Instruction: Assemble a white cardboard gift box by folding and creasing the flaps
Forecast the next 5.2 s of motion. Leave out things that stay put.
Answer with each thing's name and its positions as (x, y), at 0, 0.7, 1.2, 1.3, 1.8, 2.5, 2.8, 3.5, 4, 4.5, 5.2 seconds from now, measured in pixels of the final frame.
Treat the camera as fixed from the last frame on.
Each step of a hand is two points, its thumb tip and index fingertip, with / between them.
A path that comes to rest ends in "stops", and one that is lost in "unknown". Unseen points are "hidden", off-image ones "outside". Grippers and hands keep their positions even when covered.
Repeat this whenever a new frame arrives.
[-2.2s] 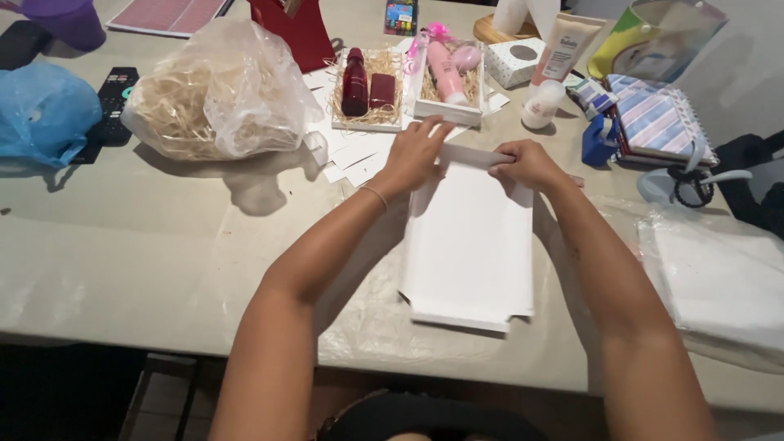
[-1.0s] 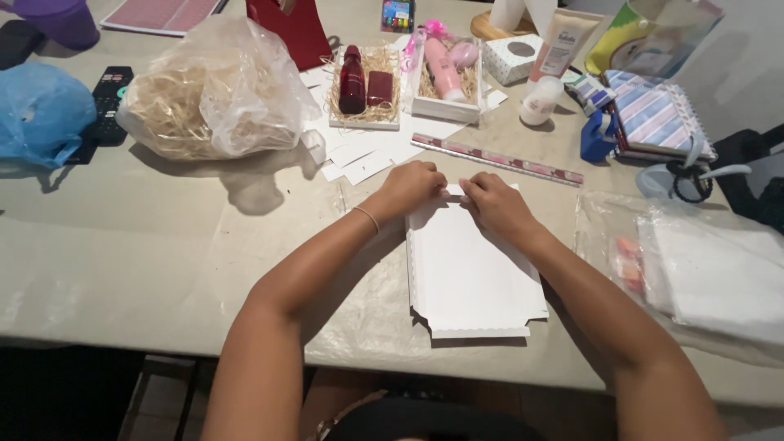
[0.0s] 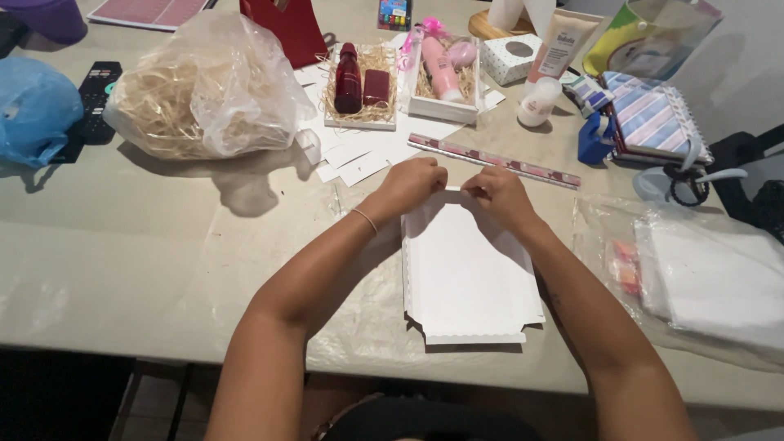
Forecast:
white cardboard box blank: (469, 263) (463, 261) (462, 263) (462, 263) (463, 266) (455, 278) (455, 282) (454, 270) (446, 275) (460, 222) (454, 228)
left hand: (442, 188)/(440, 186) (433, 180)/(438, 170) (429, 188)/(435, 172) (431, 189)/(435, 173) (433, 181)/(435, 177) (449, 187)/(445, 188) (446, 191)/(447, 187) (429, 179)/(427, 178) (437, 191)/(439, 184) (399, 164)/(395, 153) (430, 194)/(429, 163)
right hand: (468, 192)/(464, 190) (490, 176)/(479, 167) (478, 193)/(475, 176) (477, 192)/(476, 178) (477, 188)/(476, 180) (459, 193)/(461, 188) (457, 194)/(458, 188) (470, 188)/(474, 182) (469, 187)/(471, 180) (497, 180)/(491, 166) (446, 194)/(449, 168)

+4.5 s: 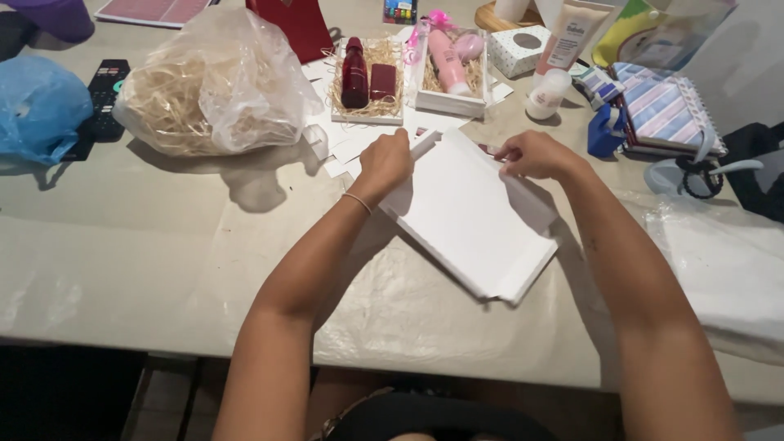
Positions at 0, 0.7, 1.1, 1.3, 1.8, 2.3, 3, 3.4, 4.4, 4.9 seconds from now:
white cardboard box blank: (467, 214) (461, 220) (459, 225) (460, 225) (460, 223) (458, 226) (460, 224) (462, 223) (453, 238) (453, 237)
left hand: (405, 156)/(401, 146) (436, 187)/(435, 155) (433, 185)/(438, 163) (437, 199)/(436, 169) (444, 171)/(444, 166) (441, 174)/(440, 173) (443, 169)/(443, 162) (409, 163)/(410, 162) (450, 189)/(451, 174) (449, 188)/(448, 171)
right hand: (504, 172)/(497, 157) (452, 187)/(455, 160) (457, 202)/(467, 175) (457, 200)/(468, 180) (456, 194)/(468, 171) (472, 183)/(471, 179) (480, 176)/(478, 169) (516, 178)/(518, 177) (459, 182)/(462, 180) (464, 178)/(466, 179)

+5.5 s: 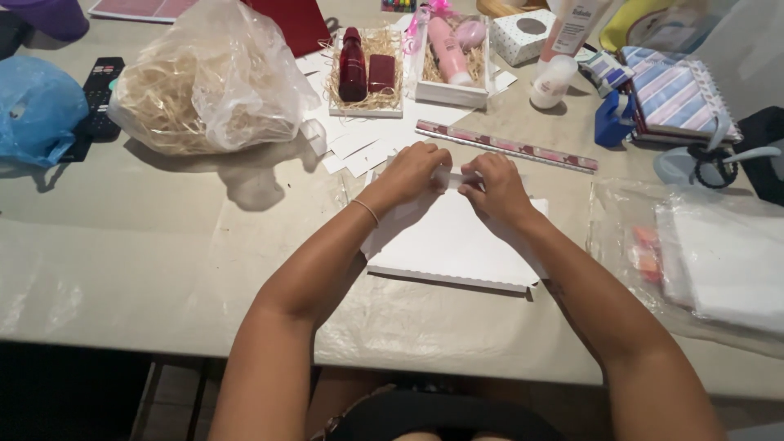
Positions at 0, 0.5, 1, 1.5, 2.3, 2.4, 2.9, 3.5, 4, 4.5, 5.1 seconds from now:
white cardboard box blank: (453, 229) (454, 231) (459, 217) (458, 205) (458, 208) (456, 210) (458, 210) (460, 213) (455, 216) (453, 218) (449, 218)
left hand: (442, 191)/(448, 165) (436, 182)/(442, 172) (407, 160)/(402, 140) (409, 158)/(415, 133) (410, 172)/(410, 148) (409, 171)/(409, 148) (412, 169)/(411, 150) (410, 165)/(411, 155) (409, 166)/(411, 157) (425, 169)/(427, 165) (461, 180)/(466, 167)
right hand: (458, 188)/(467, 170) (464, 185)/(464, 173) (504, 173)/(503, 163) (509, 166)/(509, 147) (512, 163)/(508, 140) (517, 160)/(512, 147) (510, 181)/(508, 159) (492, 180)/(491, 154) (457, 168)/(454, 164) (470, 176)/(466, 163) (495, 182)/(491, 159)

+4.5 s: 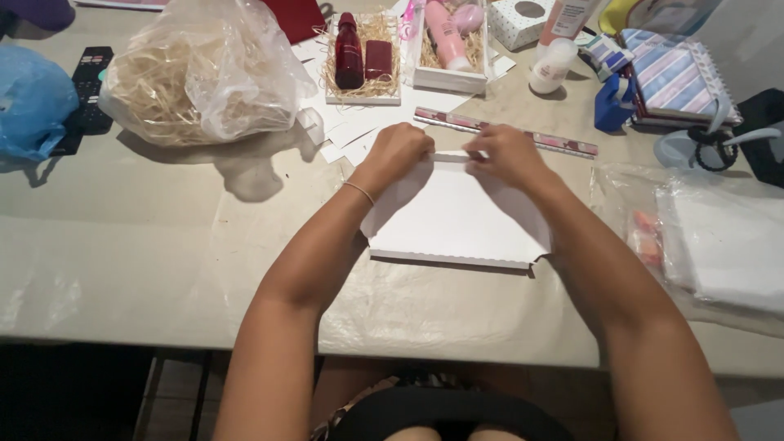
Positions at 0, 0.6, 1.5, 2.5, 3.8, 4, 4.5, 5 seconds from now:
white cardboard box blank: (454, 208) (450, 208) (450, 211) (460, 213) (464, 214) (465, 215) (470, 215) (473, 202)
left hand: (425, 159)/(428, 154) (462, 169)/(466, 156) (462, 163)/(463, 157) (435, 160)/(436, 155) (429, 153)/(424, 149) (425, 151)/(422, 152) (425, 149)/(420, 150) (418, 142)/(420, 135)
right hand: (471, 165)/(467, 152) (497, 171)/(493, 147) (490, 169)/(496, 162) (506, 168)/(510, 162) (453, 158)/(449, 153) (452, 158)/(448, 151) (442, 156)/(440, 150) (456, 147)/(447, 123)

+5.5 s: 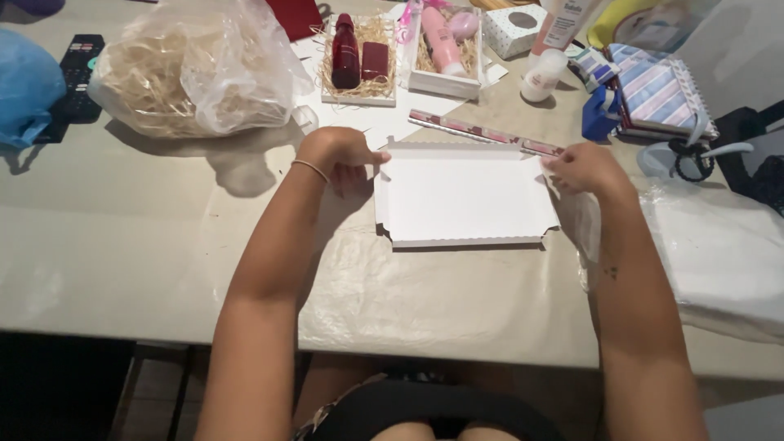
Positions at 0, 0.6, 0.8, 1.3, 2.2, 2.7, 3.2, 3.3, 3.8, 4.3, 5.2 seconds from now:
white cardboard box blank: (467, 195) (463, 158) (462, 160) (459, 173) (461, 175) (462, 176) (469, 180) (470, 178) (468, 175) (464, 158) (460, 159)
left hand: (393, 175)/(364, 188) (388, 133)/(392, 121) (387, 128)/(387, 125) (391, 150)/(391, 111) (398, 151)/(392, 116) (391, 124)/(394, 117) (402, 141)/(399, 124) (406, 142)/(398, 125) (406, 144)/(396, 142) (399, 134)/(397, 117) (387, 139)/(401, 111)
right hand: (541, 171)/(549, 176) (545, 161)/(547, 148) (544, 161)/(549, 150) (540, 172)/(539, 146) (534, 168)/(536, 150) (536, 162)/(538, 149) (533, 163)/(542, 146) (532, 162)/(544, 146) (527, 156)/(547, 145) (529, 152)/(526, 135) (531, 160)/(538, 154)

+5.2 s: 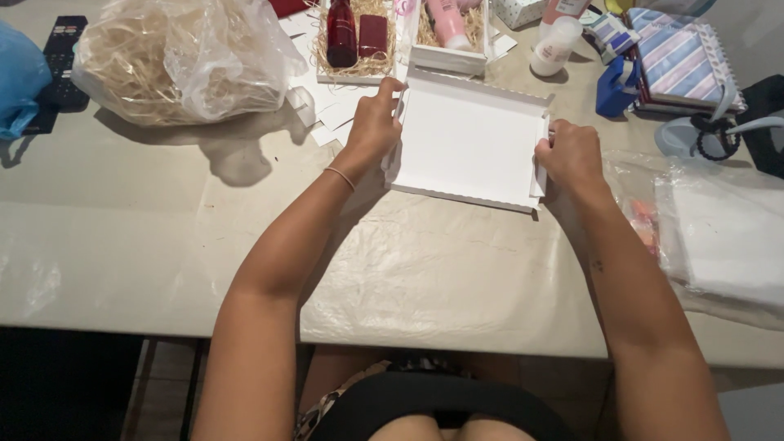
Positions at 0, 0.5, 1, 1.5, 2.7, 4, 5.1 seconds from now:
white cardboard box blank: (467, 140) (467, 143) (466, 154) (467, 153) (461, 147) (473, 169) (452, 170)
left hand: (389, 120)/(403, 88) (398, 125)/(402, 118) (393, 134)/(400, 130) (394, 137)/(403, 130) (424, 192)/(419, 192) (424, 85)/(437, 90) (412, 113)/(411, 118)
right hand: (543, 140)/(550, 133) (545, 140)/(550, 128) (532, 149)/(537, 132) (528, 148)/(534, 135) (540, 164)/(551, 169) (501, 105)/(500, 101) (483, 111)/(477, 102)

